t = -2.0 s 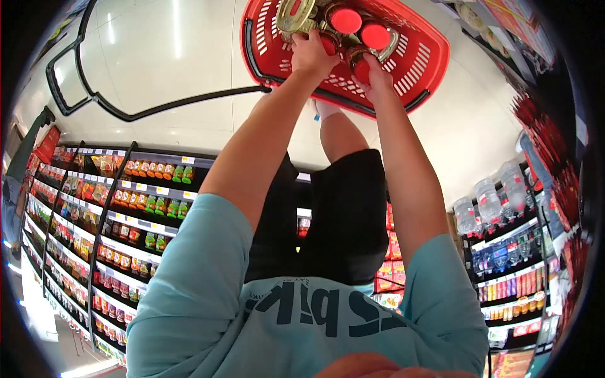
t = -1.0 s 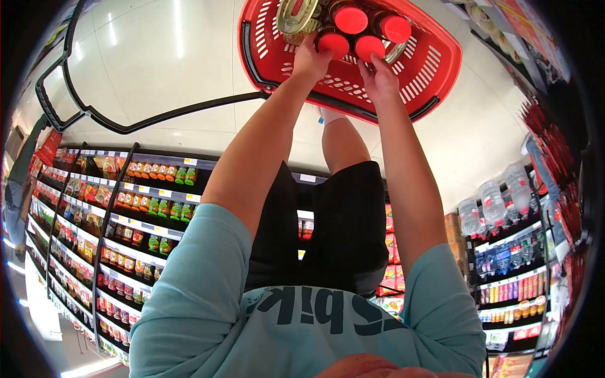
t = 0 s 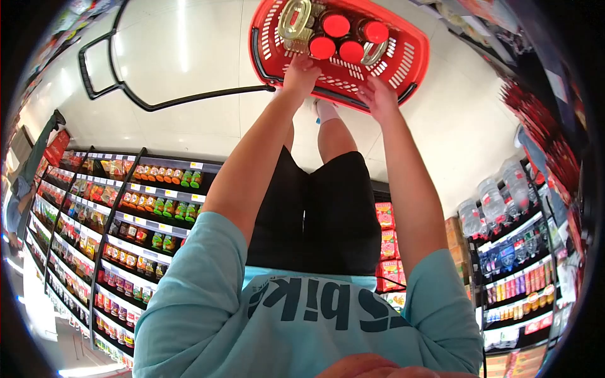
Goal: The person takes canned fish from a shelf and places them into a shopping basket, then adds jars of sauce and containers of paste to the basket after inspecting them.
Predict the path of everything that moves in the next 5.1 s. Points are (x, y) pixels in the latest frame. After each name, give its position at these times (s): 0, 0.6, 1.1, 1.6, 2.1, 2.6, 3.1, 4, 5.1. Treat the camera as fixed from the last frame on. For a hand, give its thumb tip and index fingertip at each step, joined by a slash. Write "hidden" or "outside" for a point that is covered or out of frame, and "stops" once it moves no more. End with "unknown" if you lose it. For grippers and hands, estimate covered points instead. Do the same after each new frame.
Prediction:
left hand: (315, 68)/(308, 58) (375, 175)/(372, 138) unknown
right hand: (369, 78)/(367, 77) (450, 189)/(438, 169) unknown

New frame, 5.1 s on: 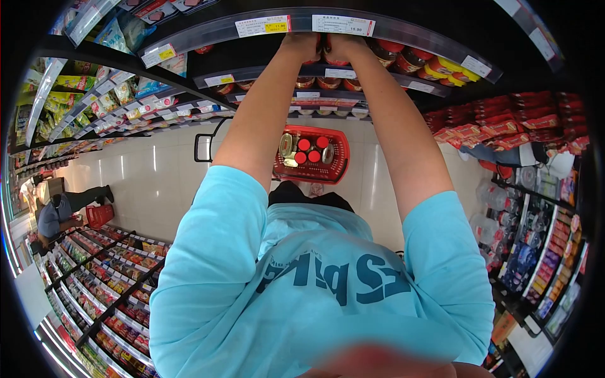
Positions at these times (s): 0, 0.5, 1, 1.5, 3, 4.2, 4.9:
red-lidded sauce jar: (337, 53) (336, 53) (336, 53) (337, 53) (339, 53) (345, 58) (350, 63)
left hand: (316, 57)/(313, 36) (316, 59)/(313, 36) (317, 59)/(313, 34) (317, 58)/(313, 30) (320, 60)/(311, 27) (313, 71)/(317, 44) (313, 79)/(306, 52)
right hand: (330, 54)/(330, 36) (331, 56)/(331, 36) (331, 57)/(331, 35) (331, 56)/(332, 34) (329, 64)/(331, 24) (336, 68)/(342, 43) (342, 81)/(355, 57)

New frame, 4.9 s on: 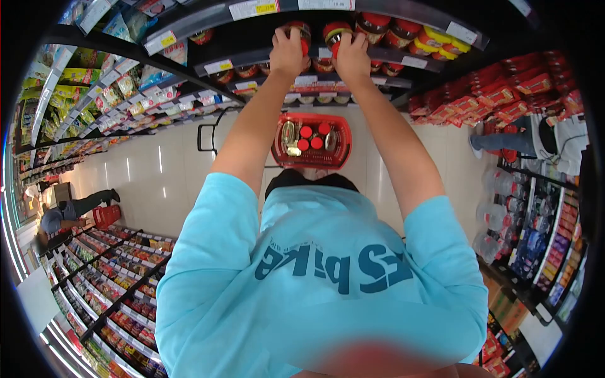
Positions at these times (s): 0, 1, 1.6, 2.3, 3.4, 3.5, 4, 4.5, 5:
red-lidded sauce jar: (296, 38) (291, 109) (312, 166) (326, 147) (331, 145) stops
red-lidded sauce jar: (339, 39) (348, 81) (332, 143) (332, 134) stops
left hand: (305, 57)/(296, 32) (293, 110)/(283, 106) (311, 157)/(310, 164) (326, 142)/(326, 148) (315, 155)/(317, 155) (307, 157)/(310, 158) (285, 146)/(290, 146) (301, 127)/(308, 127) (292, 127)/(300, 128)
right hand: (334, 57)/(343, 33) (338, 94)/(362, 73) (325, 147)/(338, 136) (327, 137)/(335, 126) (331, 156)/(341, 149) (335, 162)/(346, 157) (359, 156)/(371, 156) (377, 158)/(380, 165) (425, 94)/(421, 95)

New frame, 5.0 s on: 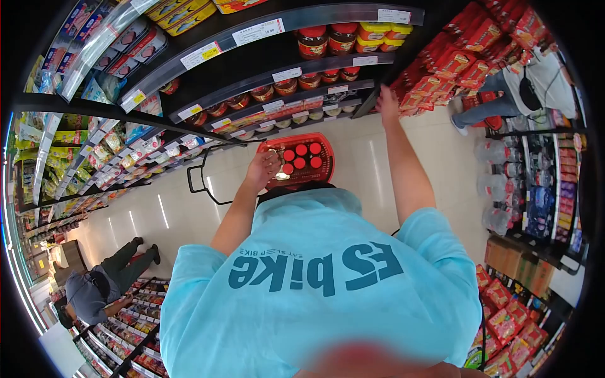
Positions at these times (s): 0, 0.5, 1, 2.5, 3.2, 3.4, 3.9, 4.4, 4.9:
red-lidded sauce jar: (312, 42) (312, 42) (312, 42) (282, 46) (272, 47) (275, 47) (276, 49) (267, 55) (255, 67)
red-lidded sauce jar: (342, 39) (342, 39) (335, 38) (314, 45) (312, 47) (313, 46) (312, 47) (311, 46) (317, 48)
left hand: (264, 152)/(273, 152) (252, 158)/(261, 158) (264, 70)/(265, 64) (298, 52)/(288, 34) (295, 51)/(281, 35) (298, 54)/(287, 36) (294, 56)/(286, 36) (287, 66)/(278, 35) (278, 80)/(253, 58)
right hand: (382, 87)/(380, 90) (350, 37)/(356, 36) (329, 36)/(343, 32) (301, 45)/(302, 22) (299, 48)/(308, 27) (300, 48)/(306, 28) (300, 49)/(304, 27) (306, 51)/(312, 23) (314, 62)/(327, 41)

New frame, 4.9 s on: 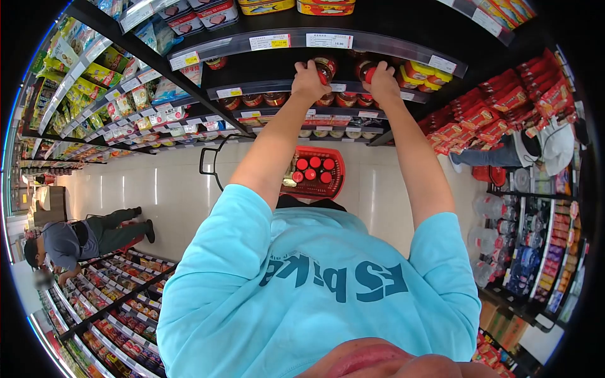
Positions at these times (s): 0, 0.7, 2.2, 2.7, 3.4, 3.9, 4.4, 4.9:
red-lidded sauce jar: (321, 71) (306, 74) (283, 185) (282, 179) stops
red-lidded sauce jar: (369, 72) (385, 78) (316, 179) (310, 177) (306, 178) (309, 179) (308, 175) (287, 160)
left hand: (328, 90)/(311, 62) (314, 89)/(296, 82) (290, 189)/(276, 188) (289, 187)/(276, 177) (291, 183)/(278, 177) (293, 184)/(281, 179) (293, 183)/(276, 176) (291, 179)/(277, 177)
right hand: (364, 84)/(381, 69) (379, 86)/(392, 85) (312, 178)/(319, 180) (307, 180)/(316, 178) (304, 183)/(314, 174) (306, 185)/(316, 176) (306, 180)/(316, 170) (285, 167)/(296, 156)

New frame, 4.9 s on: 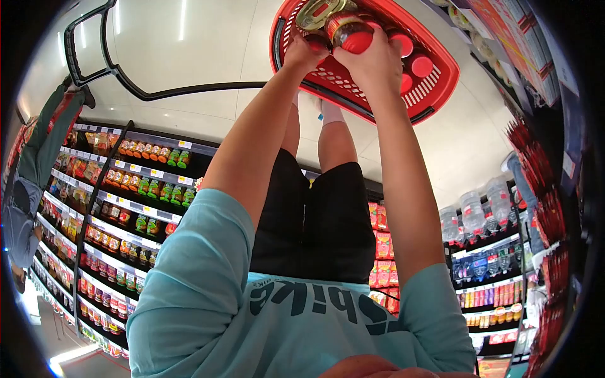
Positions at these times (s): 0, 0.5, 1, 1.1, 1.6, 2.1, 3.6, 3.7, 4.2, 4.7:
red-lidded sauce jar: (350, 33) (350, 30) (337, 35) (338, 37) (337, 14) (328, 7) (413, 89) (413, 88) (381, 95) (377, 91)
right hand: (338, 53)/(377, 32) (342, 51)/(377, 25) (338, 60)/(353, 23) (339, 62)/(351, 28) (330, 33)/(359, 2) (318, 16)/outside (403, 96)/(431, 96) (403, 94)/(433, 94) (370, 105)/(401, 97) (368, 105)/(391, 92)

